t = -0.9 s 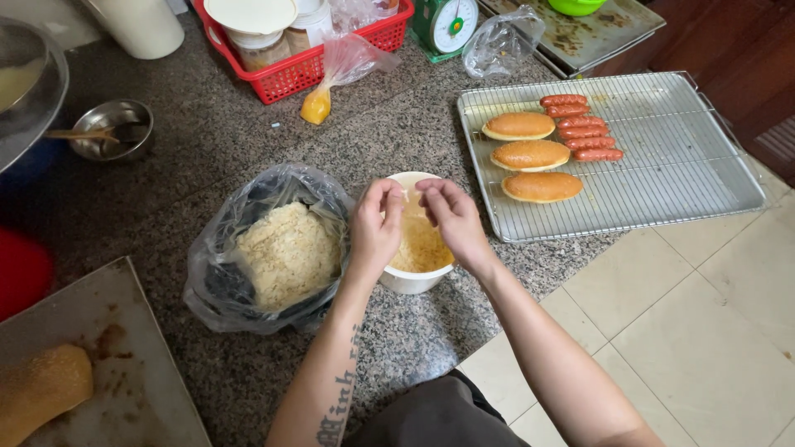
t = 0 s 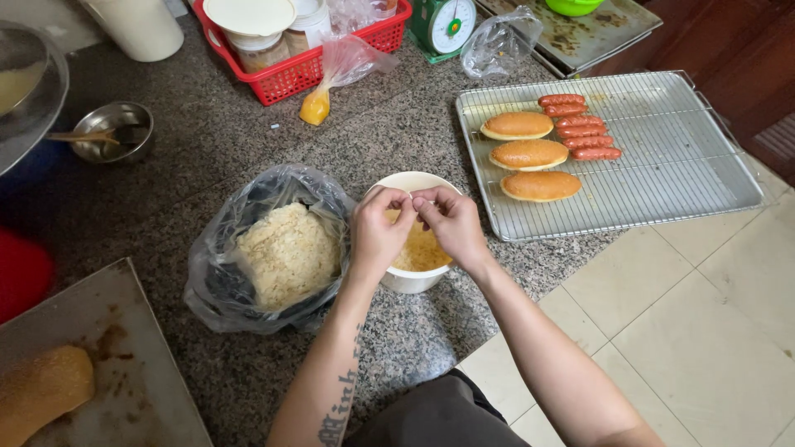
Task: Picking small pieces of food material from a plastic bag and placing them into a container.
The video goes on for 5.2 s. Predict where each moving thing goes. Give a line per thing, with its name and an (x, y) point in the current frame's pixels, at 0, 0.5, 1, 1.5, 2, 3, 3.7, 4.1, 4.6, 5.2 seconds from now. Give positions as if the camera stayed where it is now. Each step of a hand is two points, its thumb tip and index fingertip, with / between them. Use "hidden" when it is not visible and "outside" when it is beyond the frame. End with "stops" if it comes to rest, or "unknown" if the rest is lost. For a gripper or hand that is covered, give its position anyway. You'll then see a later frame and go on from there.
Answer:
small piece of pale shredded food: (411, 196) (412, 197) (424, 192) (423, 197) (433, 191) (423, 193) (425, 196) (422, 195) (421, 192) (429, 196)
left hand: (409, 201)/(408, 204) (406, 204)/(405, 204) (403, 198)/(401, 210) (415, 205)/(415, 205) (398, 194)/(401, 197) (388, 192)/(391, 194) (413, 198)/(410, 193) (400, 192)/(405, 191) (397, 190)/(401, 194) (416, 202)/(409, 202)
right hand: (417, 199)/(413, 196) (418, 196)/(416, 194) (435, 189)/(426, 190) (427, 202)/(424, 186) (447, 186)/(440, 172) (429, 188)/(422, 193) (432, 206)/(424, 171) (430, 197)/(419, 177) (428, 190)/(420, 190) (443, 186)/(432, 169)

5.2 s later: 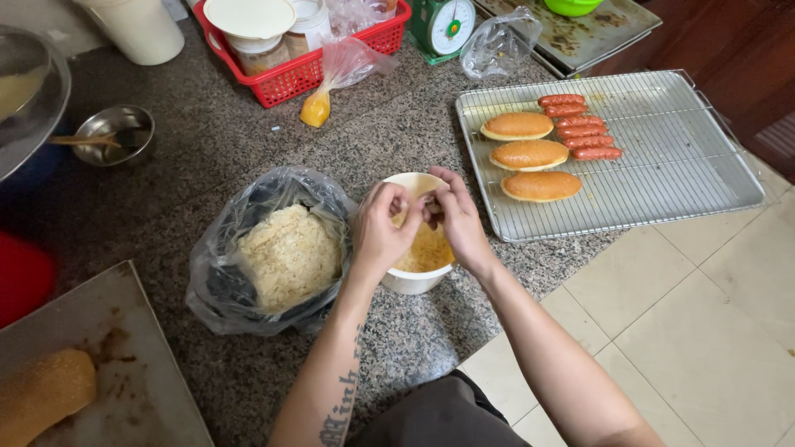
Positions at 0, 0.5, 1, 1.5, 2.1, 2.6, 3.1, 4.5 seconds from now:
small piece of pale shredded food: (429, 199) (422, 197) (418, 196) (417, 196) (424, 198) (415, 198) (412, 200) (425, 196)
left hand: (415, 205)/(408, 205) (406, 196)/(406, 203) (412, 201)/(409, 203) (413, 203)/(413, 205) (400, 201)/(399, 202) (409, 201)/(407, 206) (399, 200)/(402, 206) (399, 198)/(402, 199)
right hand: (442, 189)/(432, 171) (427, 199)/(418, 181) (425, 201)/(416, 179) (418, 197)/(417, 198) (429, 191)/(426, 195) (417, 199)/(416, 201) (420, 193)/(420, 197) (432, 194)/(424, 180)

